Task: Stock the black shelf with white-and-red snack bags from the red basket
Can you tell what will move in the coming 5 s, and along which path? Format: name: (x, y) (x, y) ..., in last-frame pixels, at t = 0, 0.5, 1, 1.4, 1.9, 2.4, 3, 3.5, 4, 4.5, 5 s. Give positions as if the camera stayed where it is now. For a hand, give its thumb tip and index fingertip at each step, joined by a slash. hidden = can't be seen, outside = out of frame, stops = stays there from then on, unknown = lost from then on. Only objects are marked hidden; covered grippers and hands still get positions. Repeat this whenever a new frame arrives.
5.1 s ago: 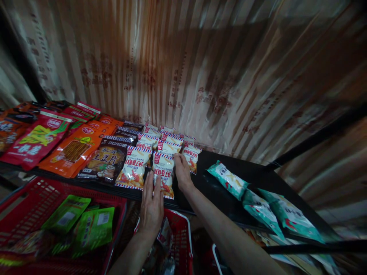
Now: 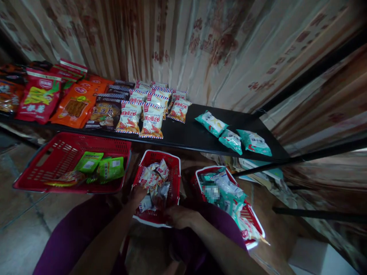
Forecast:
white-and-red snack bag: (153, 176) (153, 176) (158, 170) (160, 175) (164, 173) (160, 181) stops
right hand: (170, 223)/(166, 220) (165, 197)/(160, 195) (174, 174)/(173, 169) (182, 181)/(178, 180) (180, 175)/(179, 177) (171, 196)/(171, 192) (170, 200)/(170, 195) (169, 196)/(170, 193) (169, 194)/(170, 190) (164, 189)/(166, 186) (163, 190)/(165, 187)

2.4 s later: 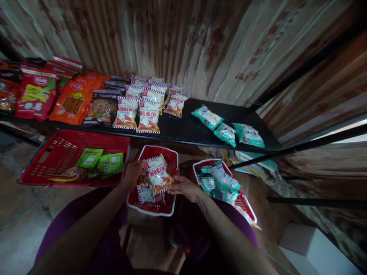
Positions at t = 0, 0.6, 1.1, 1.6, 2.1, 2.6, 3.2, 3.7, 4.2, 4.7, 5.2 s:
right hand: (168, 186)/(168, 183) (167, 190)/(167, 186) (166, 186)/(168, 184) (166, 184)/(167, 182) (161, 180)/(163, 178) (161, 181)/(162, 178) (162, 180)/(166, 176) (162, 179)/(165, 176) (164, 178)/(167, 175) (163, 185)/(157, 187) (159, 189)/(156, 191)

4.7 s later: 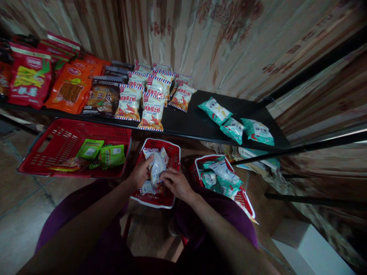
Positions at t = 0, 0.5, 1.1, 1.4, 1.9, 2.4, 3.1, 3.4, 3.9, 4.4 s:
white-and-red snack bag: (157, 167) (153, 167) (151, 162) (155, 164) (156, 165) (158, 161) (158, 162) (158, 164) stops
left hand: (154, 156)/(157, 160) (147, 155)/(153, 160) (140, 154)/(144, 153) (144, 156)/(149, 158) (146, 154)/(147, 157) (158, 166)/(157, 161) (153, 160)/(151, 156) unknown
right hand: (166, 180)/(160, 181) (162, 184)/(158, 185) (164, 172)/(167, 174) (159, 176)/(162, 177) (160, 179)/(162, 178) (161, 176)/(164, 176) (162, 176)/(164, 175) (165, 179)/(164, 177) (171, 166)/(174, 171) (174, 168)/(173, 172)

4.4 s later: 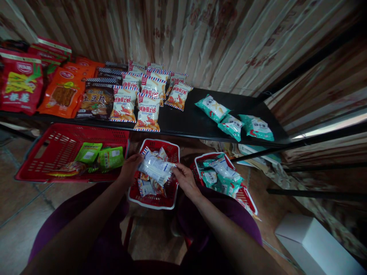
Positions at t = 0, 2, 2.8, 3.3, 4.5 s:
white-and-red snack bag: (157, 167) (155, 176) (159, 172) (156, 170) (173, 170)
left hand: (147, 160)/(147, 159) (149, 164)/(149, 167) (152, 162)/(152, 161) (149, 160)/(148, 161) (171, 170)/(168, 161)
right hand: (172, 168)/(171, 173) (162, 188)/(157, 166) (162, 177)/(161, 171) (160, 183)/(163, 165) (179, 179)/(177, 167)

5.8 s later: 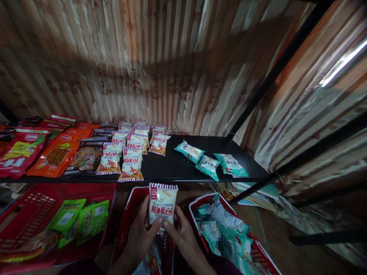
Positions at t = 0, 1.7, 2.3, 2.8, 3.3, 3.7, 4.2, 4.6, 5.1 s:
white-and-red snack bag: (162, 205) (160, 150) (160, 146) (160, 149) stops
right hand: (165, 220)/(165, 205) (163, 152)/(165, 149) (169, 151)/(168, 145) (168, 134)/(166, 136) (167, 132)/(165, 134) (171, 135)/(169, 135) (167, 144)/(167, 143) (171, 148)/(172, 144) (145, 162)/(149, 155)

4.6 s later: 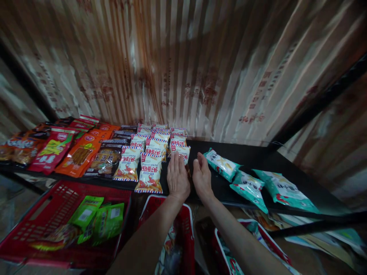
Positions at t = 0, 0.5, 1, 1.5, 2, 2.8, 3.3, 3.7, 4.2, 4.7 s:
white-and-red snack bag: (150, 173) (150, 173) (150, 166) (151, 161) (148, 161) (146, 162) (146, 162) (146, 162) (153, 162) (145, 169)
white-and-red snack bag: (128, 163) (128, 163) (128, 163) (128, 163) (128, 163) (128, 163) (128, 159) (128, 158) (129, 153) (129, 155)
left hand: (183, 168)/(182, 156) (150, 199)/(147, 182) (147, 195)/(148, 179) (147, 190)/(148, 174) (147, 193)/(146, 175) (120, 181)/(120, 169) (125, 183)/(123, 170) (125, 183)/(125, 169) (131, 178)/(127, 164) (133, 176)/(130, 163)
right hand: (196, 160)/(198, 153) (165, 174)/(170, 164) (152, 171)/(160, 160) (153, 166)/(162, 156) (153, 169)/(162, 159) (134, 186)/(133, 174) (123, 166)/(123, 162) (127, 162)/(126, 160) (130, 161)/(126, 155) (145, 172)/(145, 157)

